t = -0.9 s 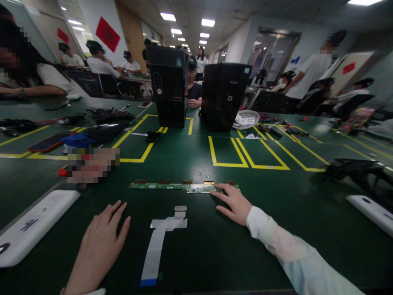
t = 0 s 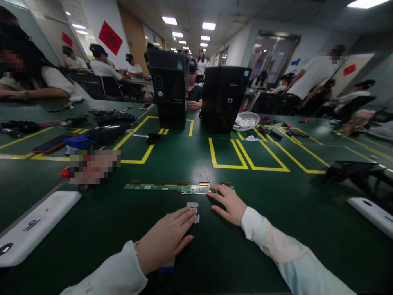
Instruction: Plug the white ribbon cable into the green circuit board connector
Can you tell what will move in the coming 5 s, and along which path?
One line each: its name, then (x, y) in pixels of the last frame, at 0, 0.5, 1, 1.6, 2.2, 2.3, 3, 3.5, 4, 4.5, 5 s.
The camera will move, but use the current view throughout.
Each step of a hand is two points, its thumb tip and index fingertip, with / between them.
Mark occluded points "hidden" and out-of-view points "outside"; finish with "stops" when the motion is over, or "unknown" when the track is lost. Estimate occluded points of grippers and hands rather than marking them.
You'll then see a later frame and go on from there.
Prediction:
long green circuit board: (180, 188) (179, 185) (179, 185) (179, 187) (179, 186) (179, 186) (180, 189) (180, 190) (178, 190) (250, 202) (306, 220)
white ribbon cable with blue tip: (171, 231) (185, 220) (185, 221) (186, 221) (185, 220) (186, 220) (185, 219) (186, 220) (186, 220) (251, 230) (287, 231)
left hand: (191, 237)/(199, 216) (201, 222)/(206, 205) (203, 223)/(206, 205) (202, 219)/(206, 204) (202, 215)/(207, 203) (202, 215)/(207, 203) (204, 217)/(208, 202) (146, 234)/(150, 212) (141, 223)/(141, 206) stops
right hand: (212, 207)/(206, 194) (212, 206)/(206, 194) (212, 206)/(207, 194) (213, 207)/(206, 194) (213, 208)/(207, 194) (213, 208)/(207, 194) (213, 208)/(206, 194) (212, 208)/(206, 194) (206, 217)/(199, 200) (275, 239)/(264, 219) (320, 261)/(312, 237)

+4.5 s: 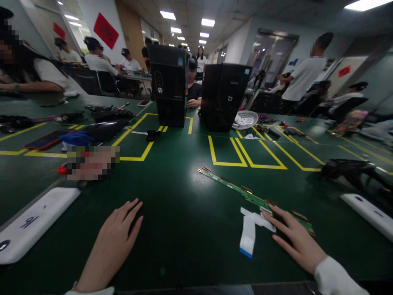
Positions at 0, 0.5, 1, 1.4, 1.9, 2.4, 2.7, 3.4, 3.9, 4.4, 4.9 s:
long green circuit board: (251, 197) (304, 215) (314, 204) (307, 184) (308, 184) (310, 185) (310, 185) (310, 185) (310, 185) (312, 185) (302, 184)
white ribbon cable with blue tip: (250, 225) (284, 226) (291, 201) (287, 182) (289, 187) (259, 180) (221, 178) (160, 232) stops
right hand: (273, 234)/(263, 215) (316, 253)/(308, 231) (310, 217)/(314, 211) (303, 195)/(308, 192) (302, 194)/(308, 193) (274, 186)/(271, 181) (235, 179)/(231, 173) (184, 229)/(176, 210) (227, 177)/(228, 167) (292, 176)/(300, 179) (288, 182)/(295, 180)

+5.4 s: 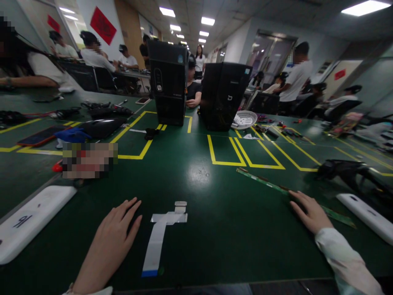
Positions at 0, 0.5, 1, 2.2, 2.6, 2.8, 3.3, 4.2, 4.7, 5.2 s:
long green circuit board: (289, 193) (284, 193) (250, 187) (181, 187) (180, 186) stops
white ribbon cable with blue tip: (158, 231) (158, 231) (158, 231) (158, 231) (158, 231) (158, 231) (158, 231) (183, 220) stops
left hand: (142, 219)/(140, 201) (141, 219)/(140, 202) (140, 219)/(139, 202) (141, 218)/(140, 201) (142, 218)/(141, 201) (142, 219)/(141, 202) (150, 222)/(154, 202) (200, 220)/(204, 202) (200, 217)/(204, 200) (199, 214)/(204, 200)
right hand: (292, 202)/(289, 192) (310, 202)/(321, 199) (285, 195)/(285, 184) (217, 204)/(212, 193) (215, 207)/(210, 194) (213, 204)/(207, 192) (211, 200)/(205, 190) stops

